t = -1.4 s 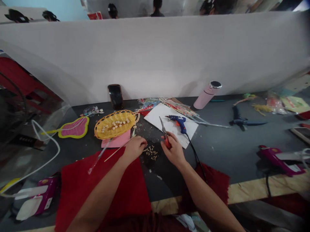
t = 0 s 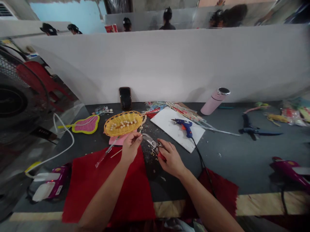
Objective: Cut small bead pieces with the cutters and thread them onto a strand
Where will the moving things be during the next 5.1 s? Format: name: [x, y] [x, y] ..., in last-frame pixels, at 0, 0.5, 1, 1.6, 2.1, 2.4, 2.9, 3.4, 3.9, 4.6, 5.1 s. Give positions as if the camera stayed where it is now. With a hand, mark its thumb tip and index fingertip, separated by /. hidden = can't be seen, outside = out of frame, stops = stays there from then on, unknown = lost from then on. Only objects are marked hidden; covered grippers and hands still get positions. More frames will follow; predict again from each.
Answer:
red-handled cutters: [155, 146] [154, 146] [154, 146] [162, 143] [157, 144] [156, 145] [156, 144] [156, 144] [160, 141] [156, 144] [156, 144]
right hand: [161, 156]/[157, 151] [159, 157]/[156, 153] [160, 156]/[156, 143] [163, 149]/[163, 144] [162, 154]/[159, 151] [161, 154]/[157, 149] [162, 154]/[158, 150] [161, 153]/[158, 151] [162, 150]/[160, 149] [161, 154]/[157, 150] [161, 154]/[157, 150]

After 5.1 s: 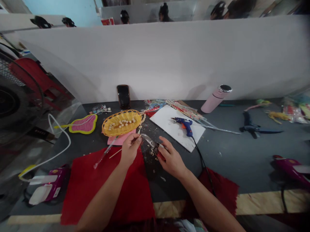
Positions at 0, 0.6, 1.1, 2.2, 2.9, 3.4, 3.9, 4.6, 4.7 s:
red-handled cutters: [155, 146] [169, 141] [163, 142] [163, 142] [163, 142] [163, 142] [163, 142] [172, 133] [178, 135]
short thin wooden stick: [138, 137] [143, 141] [142, 144] [141, 145] [141, 148] [143, 149] [144, 150] [141, 146] [141, 145]
left hand: [142, 138]/[142, 138] [147, 143]/[146, 140] [143, 147]/[144, 138] [144, 147]/[143, 150] [147, 153]/[146, 152] [150, 156]/[148, 155] [150, 156]/[148, 157] [146, 150]/[145, 150] [146, 150]/[145, 150]
right hand: [160, 155]/[156, 151] [168, 147]/[169, 143] [161, 147]/[157, 144] [146, 146]/[147, 148] [157, 150]/[153, 147] [152, 155]/[150, 155] [153, 156]/[150, 155] [172, 140]/[174, 138] [173, 140]/[174, 135]

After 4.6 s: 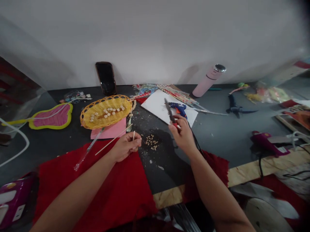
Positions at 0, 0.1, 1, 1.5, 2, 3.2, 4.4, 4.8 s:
red-handled cutters: [172, 117] [179, 118] [148, 139] [148, 139] [147, 141] [161, 133] stops
short thin wooden stick: [134, 136] [134, 135] [126, 132] [126, 132] [128, 133] [137, 137] [144, 139] [146, 140]
left hand: [141, 140]/[139, 140] [141, 140]/[140, 140] [135, 135]/[133, 135] [135, 135]/[133, 135] [136, 136]/[135, 137] [144, 140]/[145, 138] [145, 141]/[146, 139] [147, 142]/[147, 141]
right hand: [170, 126]/[170, 123] [171, 125]/[171, 120] [159, 144]/[155, 143] [159, 145]/[152, 138] [160, 145]/[150, 135] [155, 139]/[152, 139] [154, 139]/[151, 139] [152, 141]/[148, 140]

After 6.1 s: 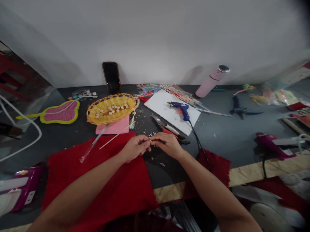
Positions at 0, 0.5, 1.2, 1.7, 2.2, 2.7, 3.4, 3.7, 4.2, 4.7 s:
red-handled cutters: [163, 128] [163, 128] [163, 128] [163, 128] [163, 128] [163, 126] [179, 116] [164, 127] [150, 130] [149, 133]
short thin wooden stick: [150, 140] [150, 140] [149, 141] [150, 141] [150, 140] [145, 136] [137, 130] [134, 127] stops
left hand: [151, 142]/[149, 145] [152, 142]/[150, 146] [151, 142]/[149, 143] [151, 142]/[149, 143] [151, 141]/[147, 143] [145, 134]/[144, 136] [139, 130]/[139, 129] [137, 128]/[136, 127] [136, 128]/[135, 126] [138, 129]/[137, 129]
right hand: [152, 142]/[149, 140] [152, 142]/[149, 142] [153, 142]/[150, 141] [152, 142]/[150, 141] [154, 140]/[150, 139] [164, 131]/[166, 129] [172, 125]/[172, 120] [165, 136]/[158, 128] [162, 140]/[154, 135] [159, 142]/[153, 137]

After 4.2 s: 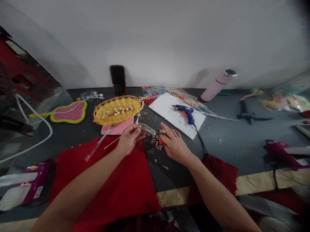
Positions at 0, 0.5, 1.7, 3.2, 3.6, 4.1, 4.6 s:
red-handled cutters: [155, 133] [154, 135] [155, 140] [156, 138] stops
left hand: [141, 129]/[140, 128] [142, 131]/[141, 130] [143, 133]/[143, 134] [146, 134]/[144, 132] [146, 134]/[144, 133] [145, 134]/[144, 135] [146, 136]/[145, 138]
right hand: [166, 143]/[159, 137] [163, 144]/[157, 140] [164, 147]/[156, 135] [166, 146]/[157, 131] stops

